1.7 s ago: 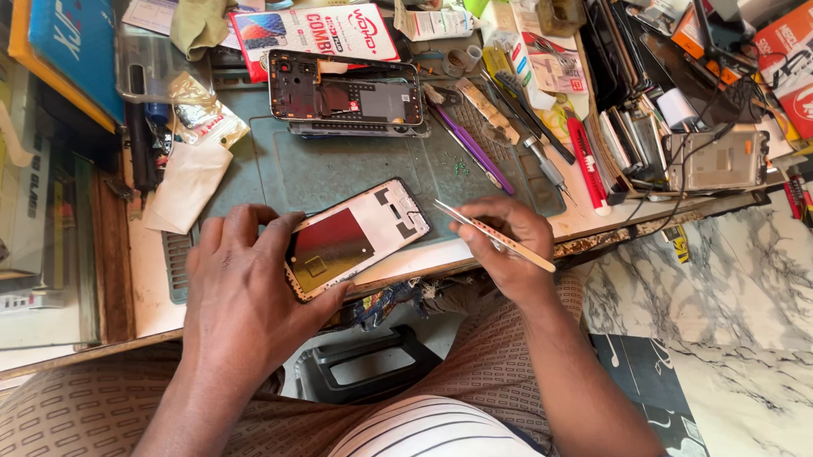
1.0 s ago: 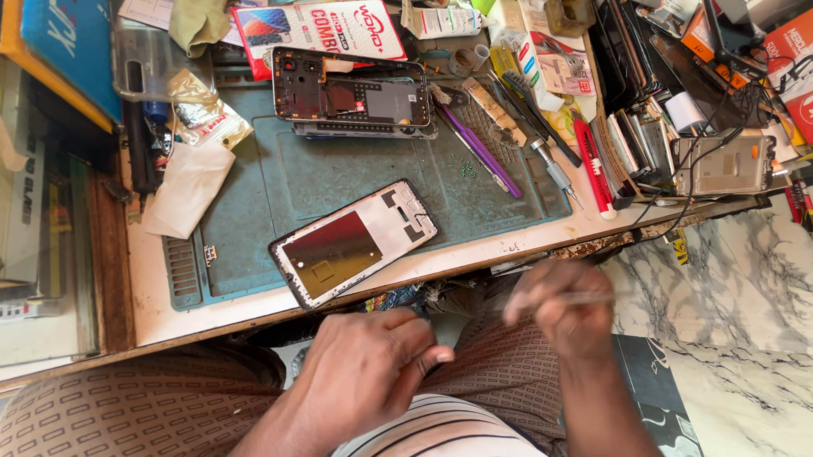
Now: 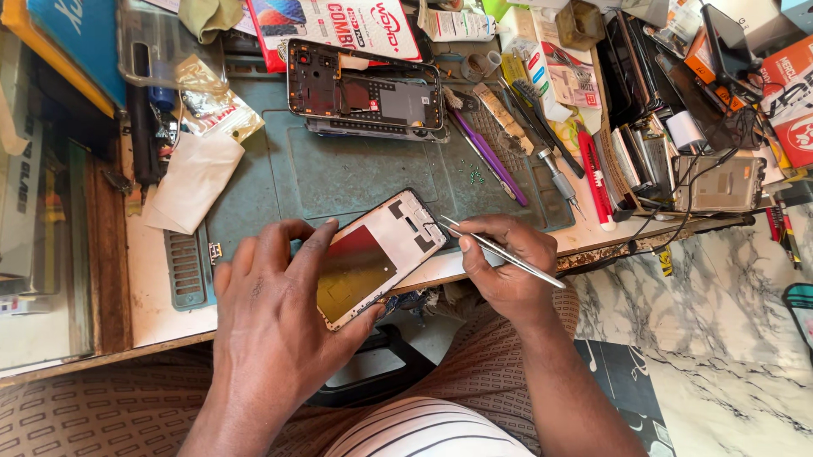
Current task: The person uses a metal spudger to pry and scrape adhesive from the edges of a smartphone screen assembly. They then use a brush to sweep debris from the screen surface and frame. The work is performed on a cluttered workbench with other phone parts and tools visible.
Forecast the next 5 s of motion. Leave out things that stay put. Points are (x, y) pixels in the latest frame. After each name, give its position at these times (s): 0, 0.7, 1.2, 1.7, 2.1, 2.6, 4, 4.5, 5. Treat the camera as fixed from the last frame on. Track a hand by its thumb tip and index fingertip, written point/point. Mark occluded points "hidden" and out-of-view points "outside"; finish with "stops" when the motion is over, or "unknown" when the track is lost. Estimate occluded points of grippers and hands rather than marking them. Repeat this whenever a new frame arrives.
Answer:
metal tweezers: (504, 254) (483, 242) (472, 225) (488, 246) (482, 257) (470, 253) (499, 231) (483, 220) (453, 212)
right hand: (462, 237)/(467, 223) (443, 222)/(449, 211) (432, 209)/(438, 195) (449, 227)/(456, 216) (445, 231)/(453, 223) (436, 228)/(442, 217) (456, 214)/(461, 206) (441, 205)/(442, 191) (432, 192)/(436, 177)

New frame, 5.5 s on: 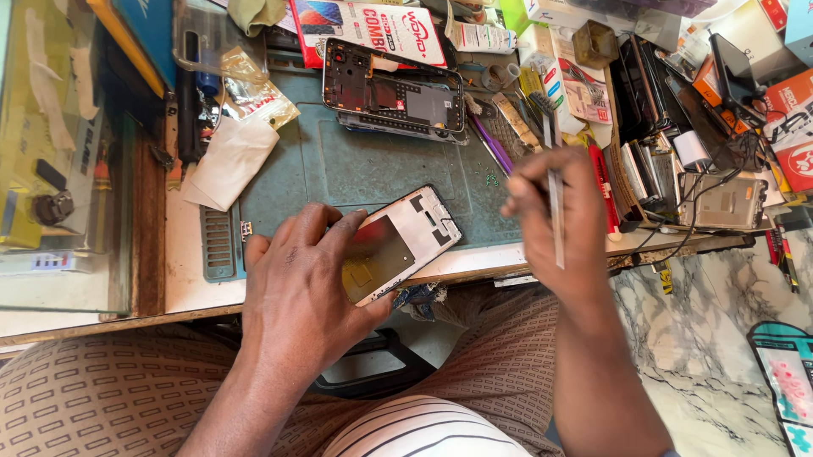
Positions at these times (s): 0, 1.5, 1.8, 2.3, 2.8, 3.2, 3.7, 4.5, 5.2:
metal tweezers: (555, 197) (520, 252) (514, 254) (504, 245) (517, 238) (514, 233) (512, 231) (502, 258) (510, 255)
right hand: (510, 182)/(526, 175) (481, 240)/(481, 231) (472, 241)/(482, 234) (469, 228)/(473, 222) (473, 230)/(477, 223) (471, 235)/(480, 224) (478, 238)/(485, 226) (470, 235)/(479, 233) (476, 235)/(479, 226)

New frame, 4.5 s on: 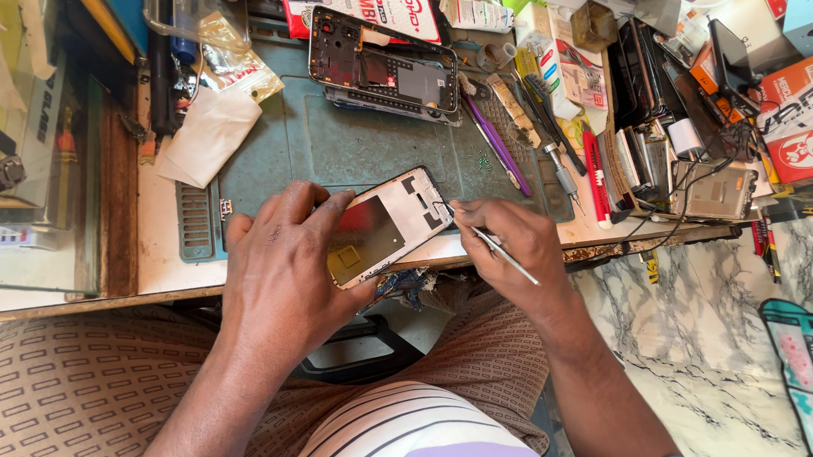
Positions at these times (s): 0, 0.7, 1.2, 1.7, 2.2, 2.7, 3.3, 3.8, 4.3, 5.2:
metal tweezers: (493, 245) (500, 241) (495, 247) (489, 251) (499, 247) (524, 246) (550, 265) (517, 335) (550, 282) (375, 200)
left hand: (373, 289)/(347, 190) (371, 289)/(348, 190) (374, 287)/(347, 191) (372, 289)/(346, 192) (374, 290)/(345, 192) (375, 290)/(346, 191) (390, 265)/(361, 183) (445, 324)/(434, 324) (457, 408)/(400, 379) (335, 290)/(282, 243)
right hand: (461, 221)/(470, 218) (466, 221)/(470, 212) (459, 223)/(461, 211) (456, 220)/(457, 215) (465, 217)/(467, 213) (486, 216)/(493, 215) (520, 260)/(531, 248) (481, 343)/(483, 325) (517, 273)/(517, 258) (324, 225)/(321, 210)

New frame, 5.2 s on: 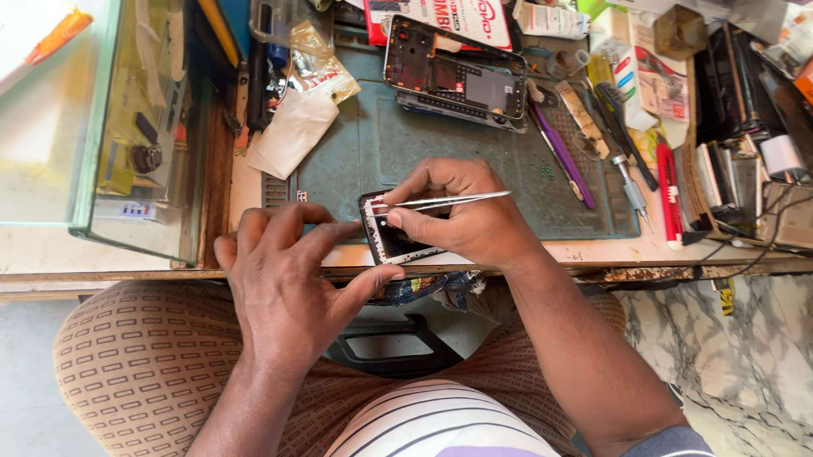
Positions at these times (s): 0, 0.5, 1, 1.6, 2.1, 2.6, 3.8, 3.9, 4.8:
metal tweezers: (443, 201) (446, 200) (443, 200) (440, 203) (441, 210) (443, 208) (444, 204) (443, 204) (436, 178)
right hand: (394, 219)/(392, 206) (395, 218)/(400, 206) (396, 210)/(400, 201) (391, 209)/(395, 198) (393, 207)/(402, 196) (390, 214)/(394, 207) (393, 215)/(396, 207) (392, 215)/(395, 206) (385, 192)/(383, 190)

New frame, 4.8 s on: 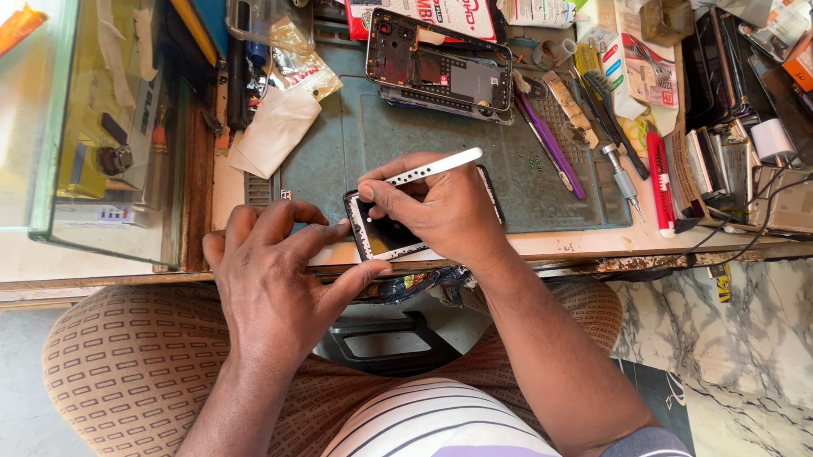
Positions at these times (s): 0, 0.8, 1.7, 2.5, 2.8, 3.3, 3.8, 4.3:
metal tweezers: (419, 173) (417, 187) (434, 190) (465, 186) (493, 181) (563, 229) (571, 340) (521, 228)
left hand: (385, 276)/(340, 235) (387, 278)/(332, 189) (392, 275)/(337, 191) (392, 275)/(340, 190) (392, 274)/(337, 190) (392, 282)/(331, 175) (480, 335)/(479, 324) (447, 386)/(438, 357)
right hand: (368, 189)/(366, 187) (369, 190)/(370, 181) (382, 187)/(385, 180) (418, 180)/(420, 176) (441, 175)/(444, 175) (511, 220)/(510, 211) (519, 343)/(518, 326) (472, 236)/(474, 212)

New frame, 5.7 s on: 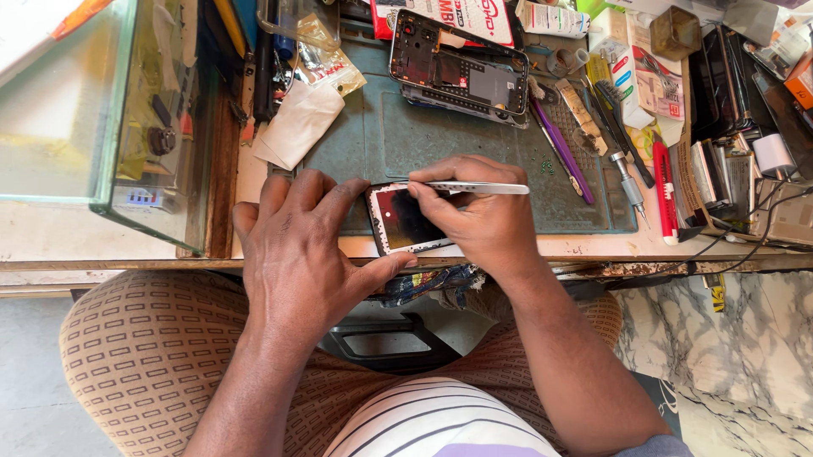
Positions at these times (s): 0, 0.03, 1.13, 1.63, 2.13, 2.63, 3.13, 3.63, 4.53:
metal tweezers: (462, 187) (464, 187) (564, 180) (603, 208) (564, 322) (604, 240) (602, 228) (591, 244) (588, 245)
phone screen frame with dark red panel: (438, 212) (438, 212) (443, 214) (448, 212) (448, 212) (448, 212) (456, 212) (455, 220) (452, 218)
left hand: (412, 270)/(359, 187) (411, 270)/(360, 186) (414, 265)/(362, 187) (421, 272)/(367, 175) (496, 339)/(465, 334) (453, 305)/(396, 267) (417, 261)/(398, 165) (403, 260)/(410, 168) (393, 258)/(403, 172)
right hand: (416, 187)/(417, 175) (419, 187)/(420, 174) (518, 176)/(523, 167) (548, 208)/(552, 200) (526, 335)/(522, 321) (557, 233)/(566, 216) (563, 230)/(557, 220) (547, 252)/(545, 246) (541, 250)/(542, 245)

